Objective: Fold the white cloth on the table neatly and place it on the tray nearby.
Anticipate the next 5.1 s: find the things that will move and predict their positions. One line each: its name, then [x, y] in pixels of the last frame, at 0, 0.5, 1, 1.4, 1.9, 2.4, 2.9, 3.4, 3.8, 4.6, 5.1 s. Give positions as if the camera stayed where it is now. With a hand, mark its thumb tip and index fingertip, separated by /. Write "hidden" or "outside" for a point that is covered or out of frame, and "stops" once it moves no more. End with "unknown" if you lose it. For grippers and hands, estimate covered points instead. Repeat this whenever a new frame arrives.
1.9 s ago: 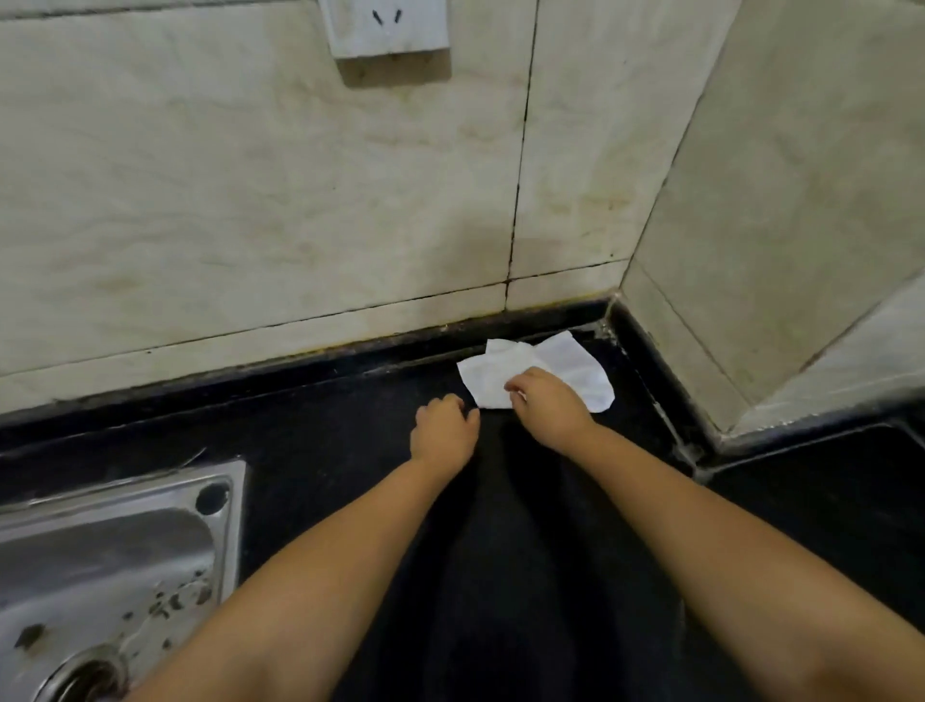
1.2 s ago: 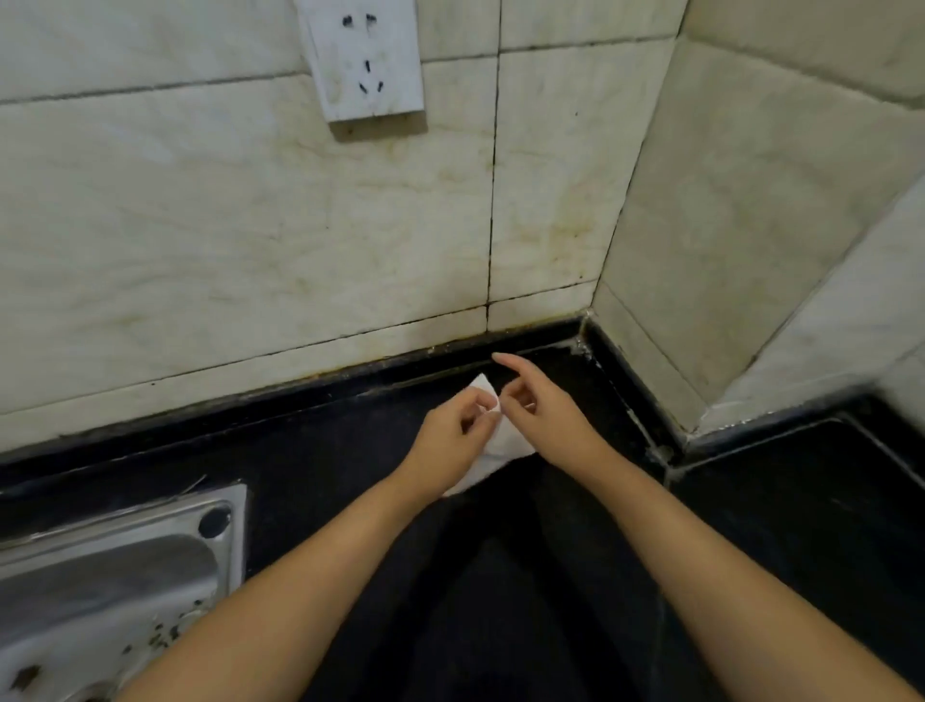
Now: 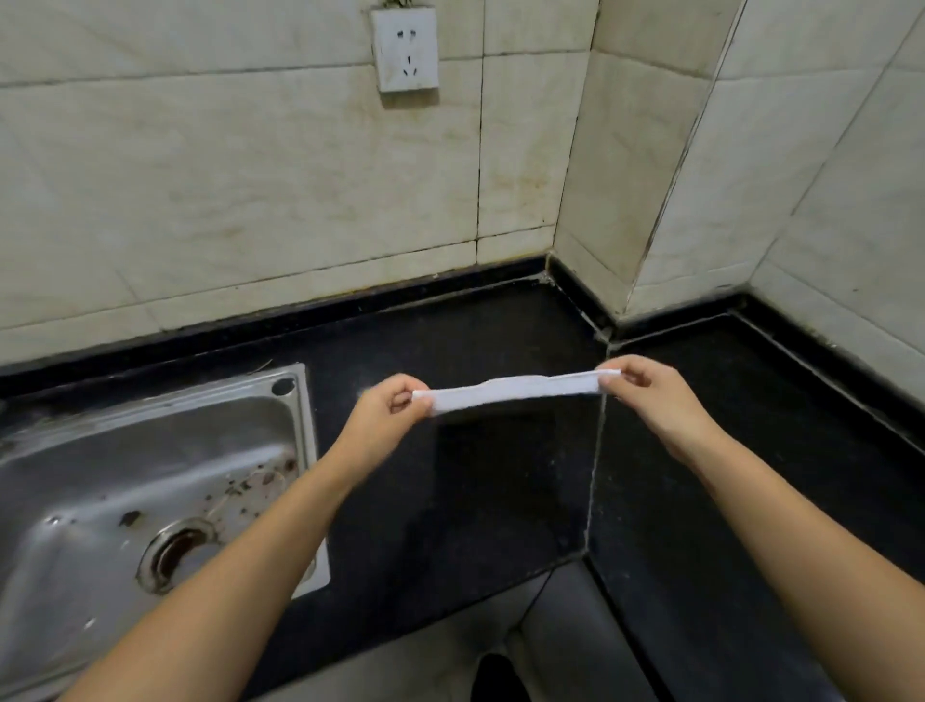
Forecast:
white cloth: [513, 388] [503, 500] [488, 494] [500, 492] [499, 428] [482, 397] [489, 461] [491, 457] [490, 456] [577, 492] outside
left hand: [428, 401]/[434, 401] [422, 496]/[423, 503] [423, 486]/[400, 472] [434, 534]/[403, 531] [456, 398]/[457, 404] [450, 431]/[456, 433] [458, 470]/[462, 474] [465, 425]/[459, 420] [460, 439]/[442, 443] [543, 483]/[548, 473] outside
right hand: [600, 379]/[592, 376] [573, 478]/[571, 482] [519, 442]/[508, 420] [413, 486]/[416, 472] [502, 372]/[496, 370] [513, 422]/[515, 420] [517, 473]/[520, 469] [517, 424]/[519, 420] [513, 445]/[531, 440] [605, 507]/[601, 486] outside

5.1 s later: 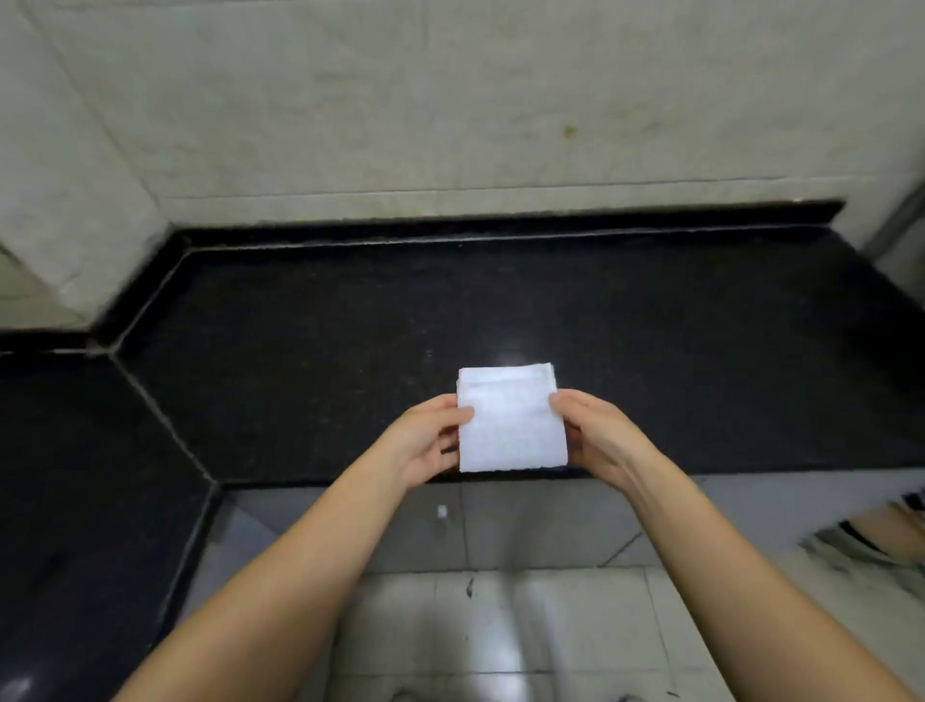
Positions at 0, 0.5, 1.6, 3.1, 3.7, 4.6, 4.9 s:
white cloth: [510, 418] outside outside hidden hidden hidden hidden
left hand: [472, 418]/[480, 405] outside outside outside outside unknown
right hand: [545, 403]/[532, 404] outside outside outside outside unknown

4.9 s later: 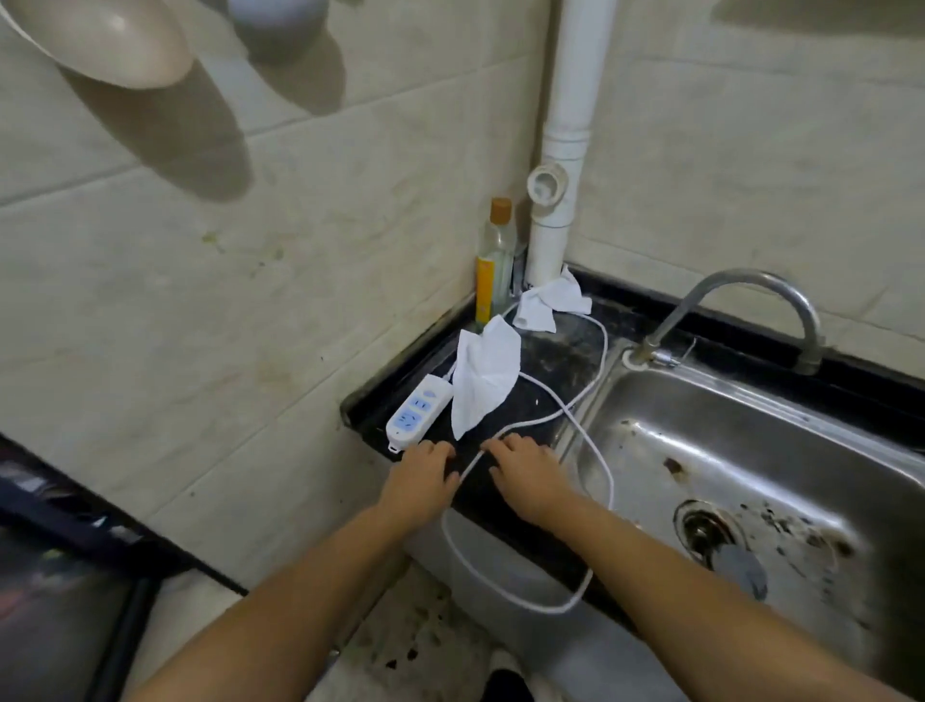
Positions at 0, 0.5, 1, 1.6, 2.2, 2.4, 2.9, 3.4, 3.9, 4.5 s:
white cloth: [484, 372] [488, 365] [557, 435] outside outside outside outside outside outside outside
left hand: [456, 469]/[452, 452] [464, 426]/[461, 429] [580, 380]/[584, 377] outside outside outside outside outside outside outside
right hand: [492, 462]/[483, 436] [480, 427]/[479, 422] [576, 391]/[579, 401] outside outside outside outside outside outside outside

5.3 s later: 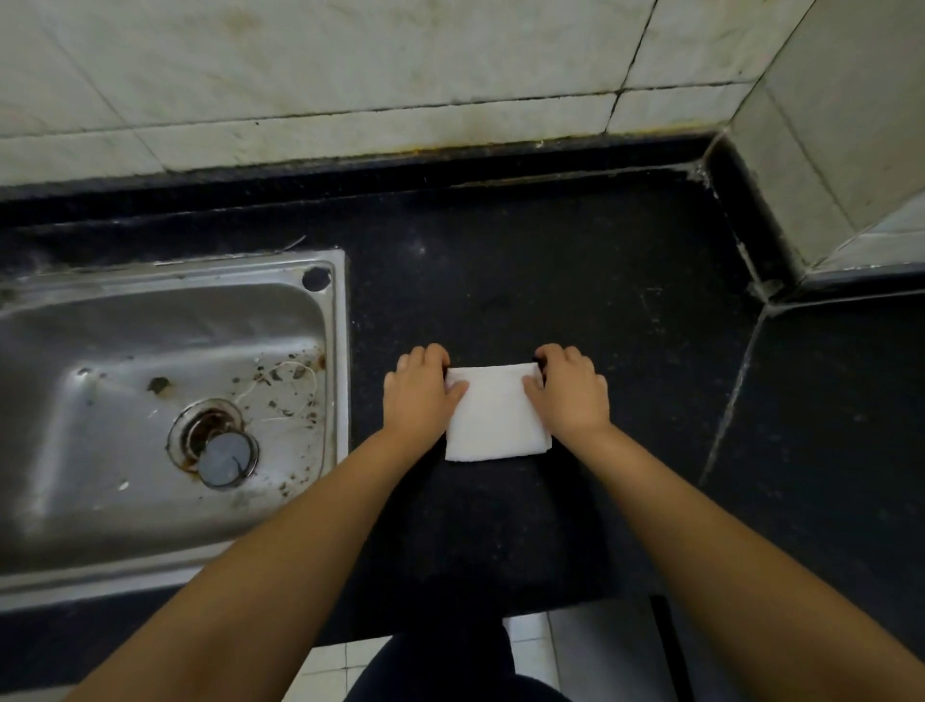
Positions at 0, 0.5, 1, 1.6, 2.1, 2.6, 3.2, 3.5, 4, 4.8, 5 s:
white cloth: [496, 412] [493, 408] [578, 465] outside hidden hidden hidden hidden hidden hidden hidden
left hand: [461, 372]/[445, 362] [463, 397]/[454, 397] [525, 454]/[535, 425] outside unknown
right hand: [531, 368]/[541, 350] [525, 397]/[534, 385] [629, 481]/[624, 451] outside unknown

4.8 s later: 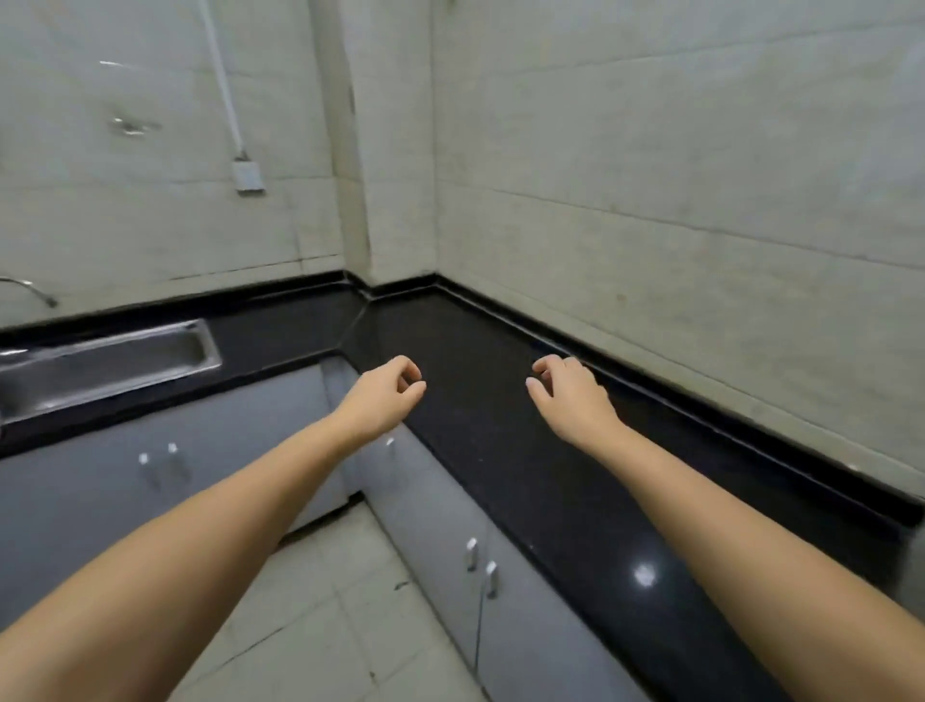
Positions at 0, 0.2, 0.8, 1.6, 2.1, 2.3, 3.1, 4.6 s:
white cloth: hidden outside outside outside outside outside outside [290, 328]
left hand: [420, 382]/[419, 383] [250, 443]/[248, 447] [18, 479]/[9, 479] outside outside outside outside [258, 331]/[259, 333]
right hand: [530, 375]/[536, 366] [335, 425]/[343, 407] [109, 451]/[109, 438] outside outside outside outside [322, 322]/[323, 325]

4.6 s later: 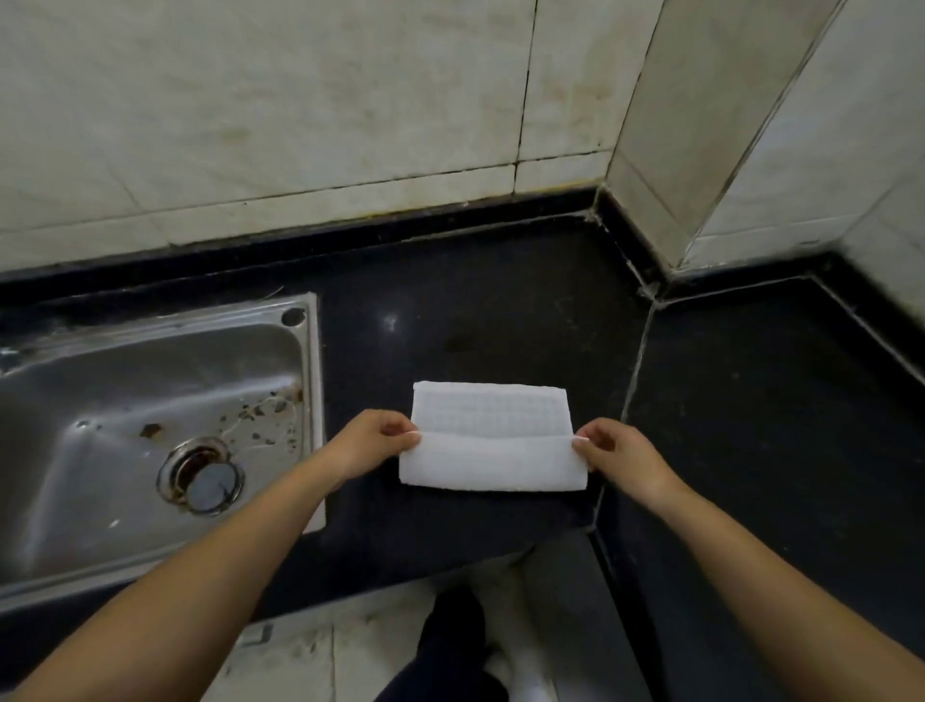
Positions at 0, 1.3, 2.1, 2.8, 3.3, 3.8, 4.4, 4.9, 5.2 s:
white cloth: [493, 437] [486, 340] [485, 419] [483, 411] [508, 412] [649, 660] hidden hidden hidden
left hand: [419, 435]/[421, 444] [434, 304]/[434, 315] [448, 423]/[440, 443] [450, 395]/[428, 392] [469, 418]/[459, 399] [592, 590]/[604, 595] unknown
right hand: [573, 440]/[572, 448] [494, 273]/[499, 264] [519, 422]/[520, 422] [513, 383]/[531, 385] [530, 397]/[526, 390] [731, 678]/[697, 665] unknown

